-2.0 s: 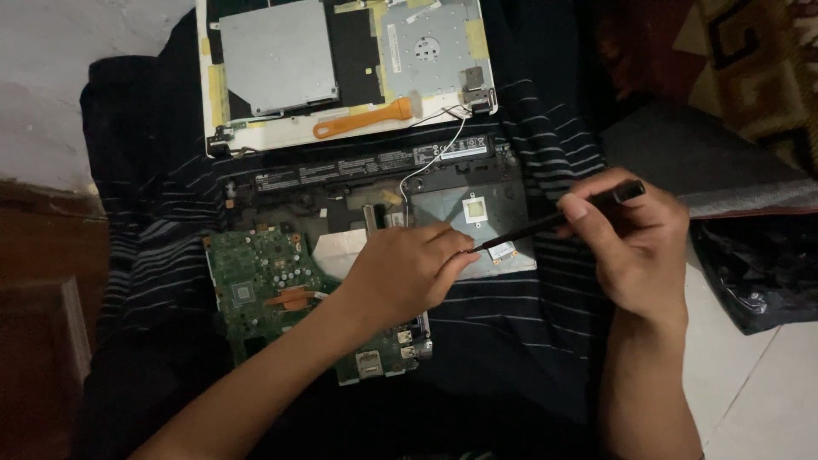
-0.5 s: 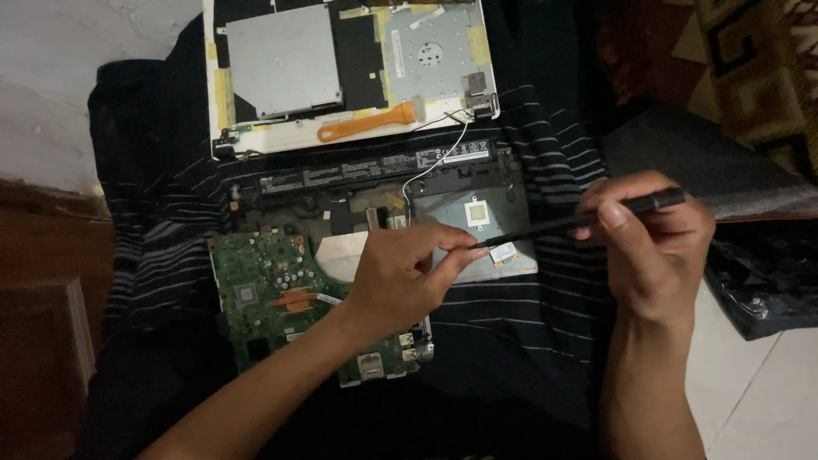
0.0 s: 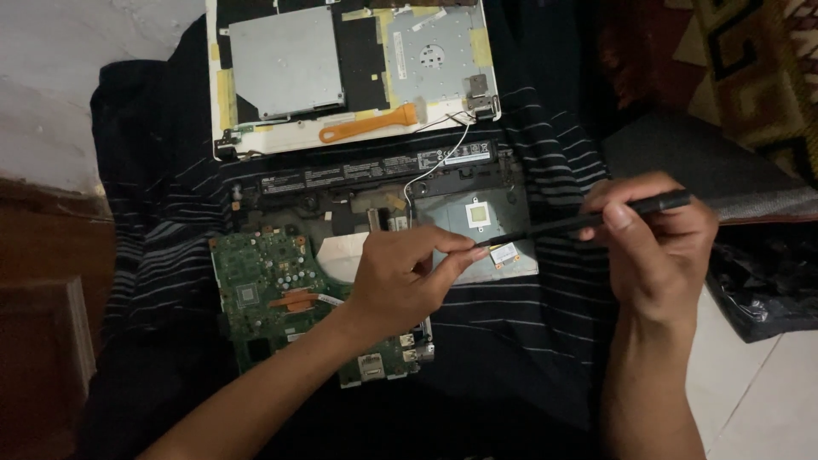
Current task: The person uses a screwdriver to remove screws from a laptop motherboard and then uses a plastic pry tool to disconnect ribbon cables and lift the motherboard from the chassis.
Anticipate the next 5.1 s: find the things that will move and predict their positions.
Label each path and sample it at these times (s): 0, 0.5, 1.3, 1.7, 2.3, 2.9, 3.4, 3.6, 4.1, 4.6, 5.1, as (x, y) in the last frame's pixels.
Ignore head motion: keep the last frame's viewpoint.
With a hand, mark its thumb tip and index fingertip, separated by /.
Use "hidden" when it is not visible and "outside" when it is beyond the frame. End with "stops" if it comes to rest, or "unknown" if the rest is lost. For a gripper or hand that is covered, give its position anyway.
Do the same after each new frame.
black precision screwdriver: (582, 221) (589, 225) (546, 232) (507, 253) (334, 298) (276, 299) (286, 295) (279, 299) stops
left hand: (479, 256)/(475, 251) (482, 261)/(474, 252) (457, 251)/(452, 250) (425, 292)/(421, 262) (285, 296)/(277, 197) (266, 302)/(278, 206) (276, 307)/(285, 205) (294, 303)/(292, 205) (311, 290)/(310, 196) (344, 282)/(318, 191) (345, 276)/(320, 192)
right hand: (612, 207)/(605, 205) (623, 215)/(614, 205) (557, 235)/(559, 219) (529, 252)/(537, 231) (352, 311)/(346, 297) (298, 309)/(279, 300) (315, 301)/(285, 297) (303, 310)/(286, 306) (283, 319)/(292, 303) (283, 312)/(305, 309) (286, 320)/(300, 302)

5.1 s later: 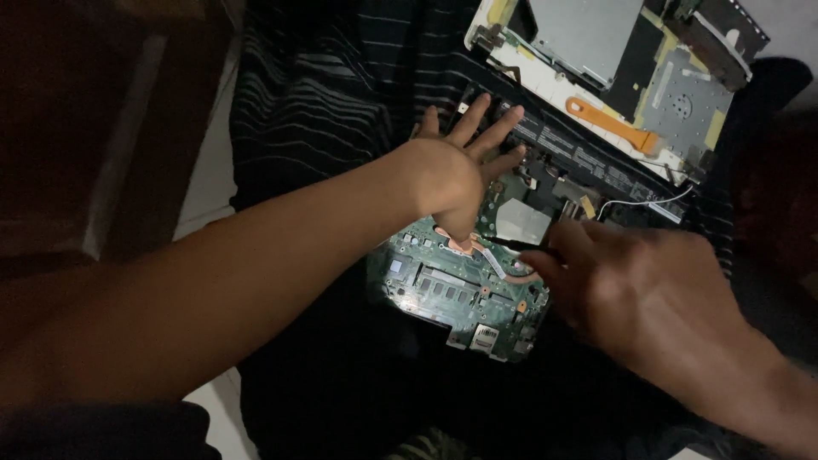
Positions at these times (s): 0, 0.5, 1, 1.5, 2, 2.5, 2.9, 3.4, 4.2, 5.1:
black precision screwdriver: (529, 248) (531, 253) (525, 243) (541, 251) (540, 248) (527, 255) (529, 249) (533, 247) (523, 248) (758, 277)
left hand: (473, 236)/(529, 150) (473, 244)/(529, 151) (478, 245)/(532, 149) (465, 242)/(521, 152) (467, 246)/(524, 151) (464, 245)/(522, 152) (469, 248)/(525, 150) (468, 245)/(524, 151) (466, 246)/(522, 152) (487, 254)/(531, 151)
right hand: (530, 272)/(561, 265) (544, 271)/(570, 286) (563, 269)/(546, 248) (541, 271)/(587, 282) (544, 267)/(565, 254) (540, 277)/(550, 277) (536, 270)/(560, 274) (533, 271)/(559, 266) (525, 271)/(558, 282) (760, 296)/(763, 287)

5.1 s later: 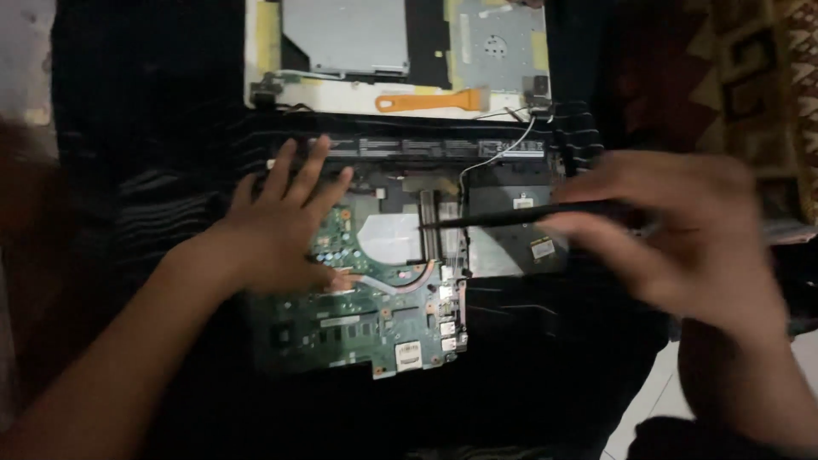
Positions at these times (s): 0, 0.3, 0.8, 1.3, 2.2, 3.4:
black precision screwdriver: (537, 215) (600, 240) (593, 243) (577, 247) (516, 283) (521, 286)
left hand: (347, 286)/(348, 169) (353, 274)/(349, 166) (354, 261)/(351, 167) (355, 254)/(348, 168) (439, 288)/(440, 270) (450, 248)/(448, 249)
right hand: (543, 234)/(548, 221) (613, 247)/(620, 236) (606, 252)/(613, 246) (590, 258)/(595, 249) (540, 293)/(546, 280) (551, 303)/(559, 293)

